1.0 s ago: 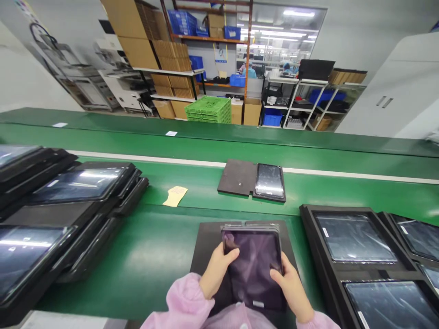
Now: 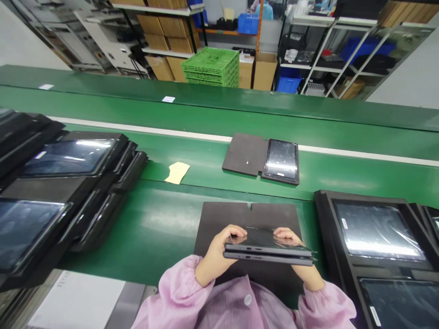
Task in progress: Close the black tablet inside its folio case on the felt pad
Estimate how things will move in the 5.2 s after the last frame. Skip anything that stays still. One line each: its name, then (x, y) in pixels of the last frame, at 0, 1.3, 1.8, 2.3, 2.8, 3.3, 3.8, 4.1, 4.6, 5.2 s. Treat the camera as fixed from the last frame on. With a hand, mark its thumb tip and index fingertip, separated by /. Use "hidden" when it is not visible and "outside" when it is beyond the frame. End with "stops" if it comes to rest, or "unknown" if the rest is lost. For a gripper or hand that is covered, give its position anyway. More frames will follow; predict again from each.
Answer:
black tablet pair, stacked back to back: (267, 249) (263, 252) (255, 247) stops
left hand: (242, 250)/(242, 239) (262, 220)/(258, 195) (251, 206)/(253, 194) (248, 205)/(250, 194) (247, 204)/(249, 194) (248, 204)/(249, 194) (249, 212)/(250, 194) (250, 213)/(251, 193) (250, 217)/(250, 193) (248, 217)/(251, 192)
right hand: (286, 248)/(280, 239) (259, 250)/(264, 233) (255, 203)/(252, 192) (252, 204)/(249, 193) (252, 203)/(249, 194) (252, 203)/(250, 193) (252, 213)/(250, 193) (252, 214)/(250, 193) (254, 216)/(256, 193) (254, 219)/(251, 203)

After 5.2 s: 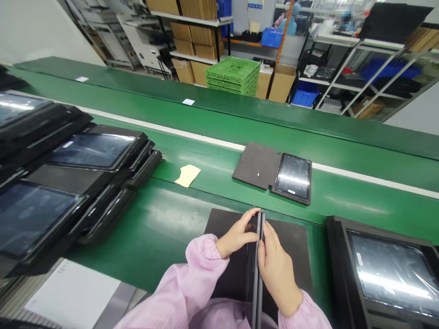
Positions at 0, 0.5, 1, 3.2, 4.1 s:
black tablet pair, stacked back to back: (257, 271) (257, 276) (256, 276) outside outside
left hand: (257, 238)/(262, 211) (257, 236)/(262, 210) (257, 235)/(262, 211) outside/(297, 295) (298, 271)/(312, 274)

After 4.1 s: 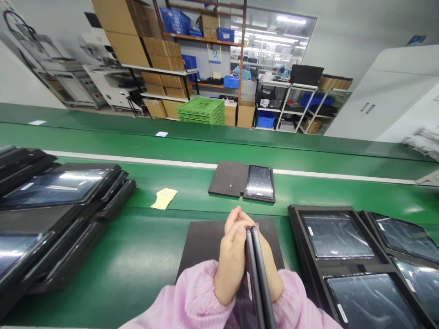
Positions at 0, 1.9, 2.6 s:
black tablet pair, stacked back to back: (257, 278) (242, 236) (268, 264)
left hand: (241, 222)/(255, 228) (231, 228)/(232, 209) (246, 261)/(250, 222)
right hand: (247, 224)/(238, 211) (250, 224)/(248, 206) (288, 259)/(276, 221)

